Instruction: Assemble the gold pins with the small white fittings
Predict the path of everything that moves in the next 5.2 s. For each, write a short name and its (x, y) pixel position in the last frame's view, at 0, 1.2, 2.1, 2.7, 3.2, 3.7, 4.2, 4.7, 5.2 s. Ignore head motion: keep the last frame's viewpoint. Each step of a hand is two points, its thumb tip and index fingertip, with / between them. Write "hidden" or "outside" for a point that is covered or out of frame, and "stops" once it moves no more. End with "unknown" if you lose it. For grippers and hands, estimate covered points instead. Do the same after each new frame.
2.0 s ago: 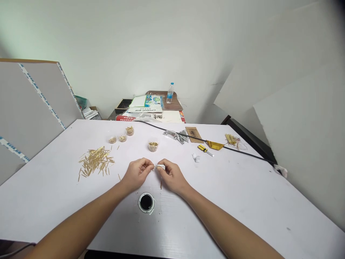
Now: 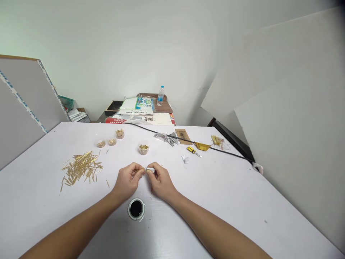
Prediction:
small white fitting: (150, 170) (171, 152) (154, 164) (152, 165) (157, 165) (156, 165) (155, 166) (152, 168) (152, 167)
thin gold pin: (145, 170) (161, 166) (148, 163) (147, 167) (140, 172) (143, 174) (140, 171) (144, 168) (140, 166)
left hand: (144, 170)/(143, 172) (160, 164)/(159, 169) (148, 161)/(146, 163) (147, 166)/(146, 168) (134, 167)/(139, 167) (141, 172)/(145, 173) (136, 157)/(136, 160) (143, 163)/(143, 161) (138, 159)/(138, 160)
right hand: (147, 170)/(146, 172) (168, 151)/(167, 151) (152, 166)/(151, 164) (150, 167)/(149, 167) (154, 166)/(153, 167) (153, 166)/(152, 168) (151, 167)/(151, 169) (147, 169)/(148, 171) (149, 168)/(148, 170)

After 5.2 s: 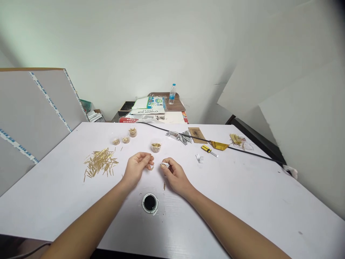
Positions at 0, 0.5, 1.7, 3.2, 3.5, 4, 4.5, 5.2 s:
small white fitting: (165, 164) (167, 164) (166, 165) (166, 168) (166, 168) (165, 169) (171, 161) (171, 160)
thin gold pin: (153, 163) (160, 165) (161, 167) (160, 169) (160, 170) (159, 169) (152, 172) (152, 172)
left hand: (151, 156)/(150, 157) (160, 165)/(159, 166) (159, 165)/(158, 169) (158, 171)/(158, 174) (160, 172)/(159, 173) (160, 170)/(159, 173) (112, 158)/(112, 161) (135, 194)/(141, 169)
right hand: (161, 165)/(161, 167) (163, 164)/(163, 167) (162, 164)/(163, 167) (162, 169)/(161, 171) (162, 169)/(162, 171) (162, 169)/(160, 171) (168, 162)/(168, 162) (168, 162)/(169, 162)

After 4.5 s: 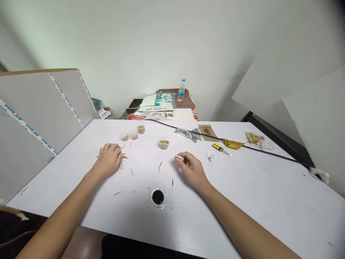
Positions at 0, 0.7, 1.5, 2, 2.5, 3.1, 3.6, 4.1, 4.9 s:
small white fitting: (180, 157) (180, 156) (205, 142) (199, 144) (180, 156) (171, 162) (171, 162) (191, 150) (179, 158)
short gold pin: (172, 183) (172, 183) (172, 183) (172, 183) (172, 183) (172, 183) (172, 183) (174, 181) (169, 161)
left hand: (122, 153)/(122, 155) (144, 187)/(149, 164) (171, 160)/(173, 161) (180, 158)/(179, 161) (160, 155)/(163, 152) (166, 162)/(167, 161) (168, 164)/(168, 163) (174, 182)/(176, 183) (165, 163)/(170, 162)
right hand: (177, 158)/(176, 158) (176, 158)/(177, 158) (203, 141)/(204, 143) (197, 143)/(197, 144) (176, 157)/(176, 156) (168, 163)/(167, 163) (169, 164)/(167, 164) (187, 149)/(189, 151) (175, 156)/(176, 160)

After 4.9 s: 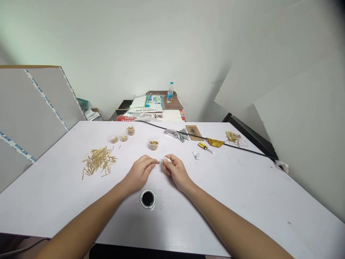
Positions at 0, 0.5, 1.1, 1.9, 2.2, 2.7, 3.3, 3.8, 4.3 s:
small white fitting: (167, 159) (163, 163) (163, 163) (163, 164) (162, 165) (160, 166) (163, 162) stops
right hand: (163, 158)/(165, 161) (159, 163)/(160, 166) (159, 163)/(160, 166) (159, 166)/(159, 167) (161, 167)/(159, 168) (160, 168)/(158, 169) (160, 164)/(160, 165) stops

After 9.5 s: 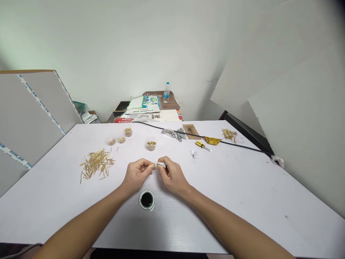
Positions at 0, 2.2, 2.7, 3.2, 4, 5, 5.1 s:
small white fitting: (161, 164) (176, 149) (176, 149) (178, 149) (174, 153) (166, 162) (166, 163)
left hand: (153, 166)/(154, 168) (108, 141)/(110, 139) (122, 137)/(121, 134) (120, 136)/(120, 135) (163, 161)/(164, 158) (161, 164)/(161, 162) (160, 165)/(160, 163)
right hand: (159, 166)/(157, 167) (173, 148)/(174, 150) (173, 148)/(173, 149) (175, 148)/(174, 149) (174, 153)/(171, 155) (165, 164)/(162, 165) (165, 164)/(162, 166)

